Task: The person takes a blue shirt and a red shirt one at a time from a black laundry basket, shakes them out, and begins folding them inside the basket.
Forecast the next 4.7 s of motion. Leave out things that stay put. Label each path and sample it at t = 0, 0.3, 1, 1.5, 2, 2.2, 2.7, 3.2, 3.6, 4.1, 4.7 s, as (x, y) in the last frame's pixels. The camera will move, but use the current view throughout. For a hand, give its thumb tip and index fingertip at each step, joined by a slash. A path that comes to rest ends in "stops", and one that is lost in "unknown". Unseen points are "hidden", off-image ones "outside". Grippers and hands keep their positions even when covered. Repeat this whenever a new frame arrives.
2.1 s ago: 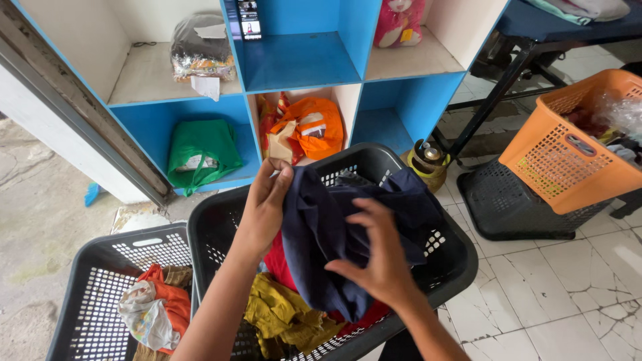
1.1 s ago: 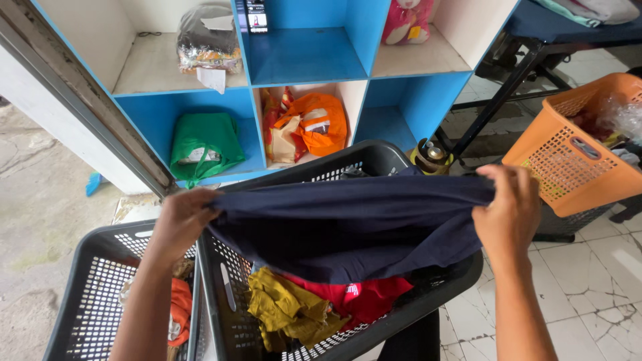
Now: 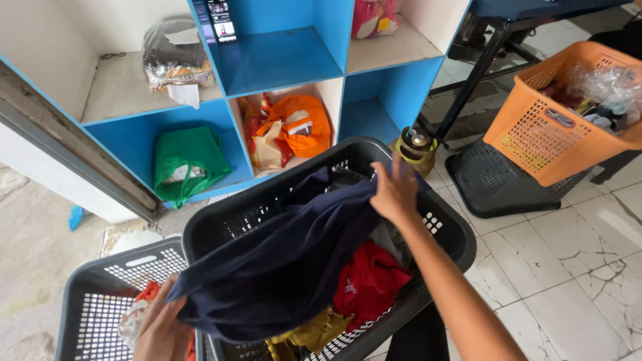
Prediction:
navy blue shirt: (291, 256) (300, 239) (212, 212) (287, 220) (298, 240) (303, 249) (318, 238) (301, 254) (293, 260) (203, 327) (74, 303)
left hand: (175, 297)/(183, 275) (202, 270)/(213, 250) (18, 324)/(38, 281) (139, 299)/(143, 277) (257, 261)/(260, 235) (273, 278)/(254, 239) (261, 273)/(264, 252) (270, 339)/(254, 300) (231, 323)/(204, 289) (208, 337)/(168, 297) (99, 311)/(11, 337)
right hand: (381, 194)/(375, 163) (400, 195)/(402, 175) (306, 95)/(287, 96) (413, 134)/(389, 122) (313, 291)/(288, 236) (331, 230)/(321, 210) (371, 183)/(377, 145) (357, 264)/(340, 242) outside (232, 329)/(203, 270) (60, 326)/outside

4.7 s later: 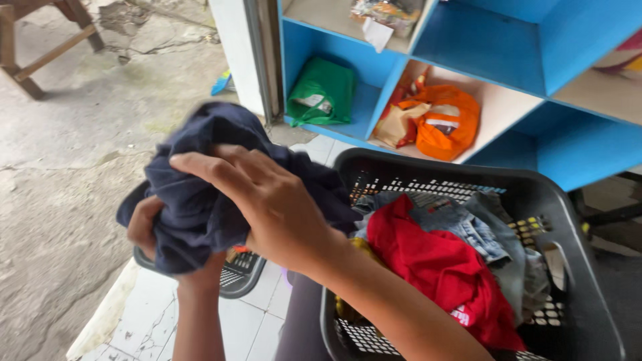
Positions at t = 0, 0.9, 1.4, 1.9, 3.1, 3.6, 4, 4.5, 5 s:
navy blue shirt: (206, 191) (259, 266) stops
red hooded shirt: (441, 271) (441, 271) (441, 271) (400, 253) (499, 236) (425, 233) (412, 222) (454, 222) (471, 224)
left hand: (227, 208)/(165, 198) (270, 214)/(247, 184) (333, 248)/(332, 205) (375, 229)/(378, 198) (355, 207)/(353, 204) (376, 249)/(361, 234) (385, 254)/(368, 250) (375, 278)/(366, 253) (403, 257)/(397, 239)
right hand: (222, 211)/(192, 161) (332, 209)/(324, 183) (372, 250)/(378, 209) (423, 242)/(425, 218) (508, 213)/(566, 176) (426, 252)/(426, 202) (422, 239)/(419, 226) (517, 192)/(531, 183) (410, 264)/(410, 256)

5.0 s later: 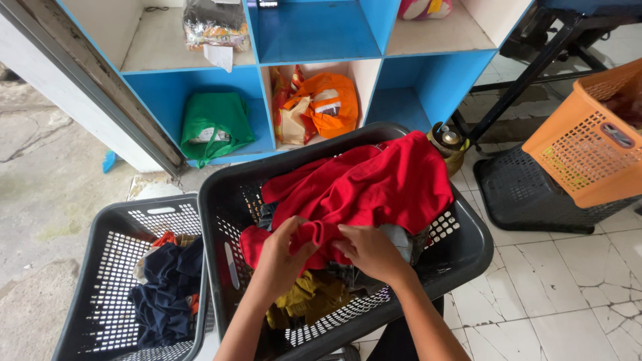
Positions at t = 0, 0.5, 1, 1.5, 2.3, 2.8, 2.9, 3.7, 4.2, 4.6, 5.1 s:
red hooded shirt: (356, 196) (345, 206) (339, 208) (342, 211) (332, 204) (358, 201) (354, 210) (353, 233) (336, 238) (314, 235) (336, 244)
left hand: (315, 244)/(308, 229) (303, 238)/(302, 237) (290, 288)/(305, 257) (288, 267)/(302, 248) (264, 183)/(271, 167) (249, 281)/(252, 259) (265, 293)/(262, 263) (311, 209)/(319, 201) (283, 186)/(301, 186) (240, 191)/(239, 178) (342, 283)/(311, 232)
right hand: (332, 247)/(333, 240) (347, 289)/(351, 275) (325, 264)/(333, 257) (313, 278)/(322, 263) (313, 187)/(322, 171) (448, 127)/(438, 122) (459, 129)/(445, 124) (428, 188)/(418, 180) (342, 240)/(347, 200) (350, 200)/(342, 189) (360, 210)/(340, 197)

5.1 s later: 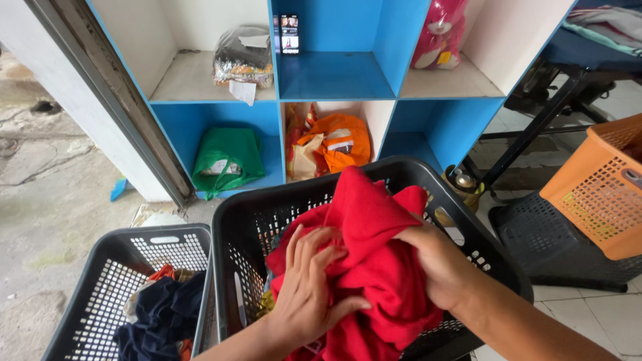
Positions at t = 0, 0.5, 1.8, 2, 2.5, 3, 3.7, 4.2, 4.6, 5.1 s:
red hooded shirt: (366, 261) (350, 269) (364, 275) (354, 281) (308, 276) (305, 273) (318, 275) (340, 272) (350, 260) (371, 246)
left hand: (373, 305)/(342, 244) (294, 215)/(312, 220) (359, 280)/(342, 224) (339, 255)/(339, 233) (289, 212)/(314, 215) (241, 194)/(255, 185) (279, 200)/(277, 184) (336, 223)/(327, 238) (327, 212)/(315, 194) (296, 194)/(290, 186)
right hand: (391, 225)/(369, 213) (392, 200)/(392, 174) (400, 220)/(420, 240) (381, 238)/(407, 253) (345, 263)/(360, 218) (383, 268)/(390, 247) (337, 248)/(346, 210) (382, 202)/(366, 190) (392, 198)/(377, 192) (461, 173)/(459, 172)

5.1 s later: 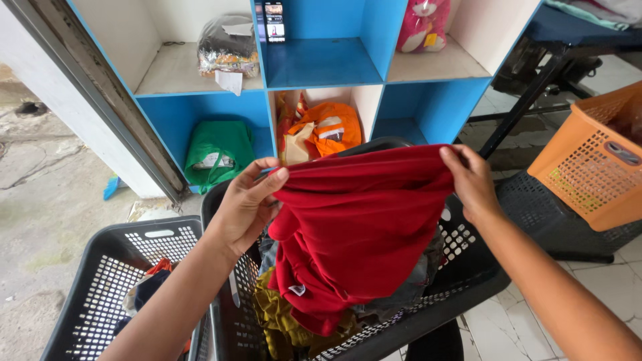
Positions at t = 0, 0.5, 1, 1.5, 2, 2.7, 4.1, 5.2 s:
red hooded shirt: (356, 226) (347, 248) (352, 244) (352, 237) (342, 234) (357, 225) (344, 240) (357, 236)
left hand: (279, 176)/(274, 169) (342, 205)/(323, 163) (326, 214)/(325, 211) (303, 183)/(308, 188) (296, 175)/(286, 158) (345, 241)/(332, 189) (321, 197)/(313, 191) (317, 172)/(335, 170)
right hand: (443, 151)/(441, 151) (345, 231)/(360, 211) (387, 188)/(386, 196) (396, 174)/(398, 183) (376, 191)/(365, 193) (437, 163)/(426, 157) (387, 192)/(402, 161) (387, 233)/(385, 217)

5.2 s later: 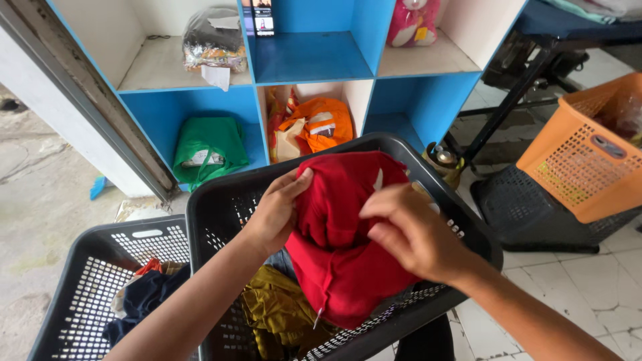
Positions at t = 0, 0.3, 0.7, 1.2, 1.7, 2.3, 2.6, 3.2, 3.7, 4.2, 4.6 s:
red hooded shirt: (346, 236) (344, 233) (346, 232) (366, 208) (388, 203) (366, 230) (362, 227) (361, 229) (371, 220) (367, 223) (362, 220)
left hand: (307, 172)/(324, 170) (282, 161)/(299, 158) (309, 165)/(320, 147) (350, 233)/(332, 185) (374, 193)/(343, 160) (327, 209)/(336, 198) (307, 206)/(314, 202) (310, 209)/(315, 214) (350, 217)/(339, 208) (318, 205)/(329, 188) (341, 213)/(341, 202)
right hand: (375, 233)/(373, 217) (362, 234)/(364, 228) (356, 210)/(363, 212) (392, 129)/(389, 149) (453, 130)/(447, 142) (415, 176)/(408, 186) (374, 195)/(378, 187) (398, 207)/(399, 212) (427, 173)/(423, 164) (358, 220)/(364, 203) (402, 196)/(404, 205)

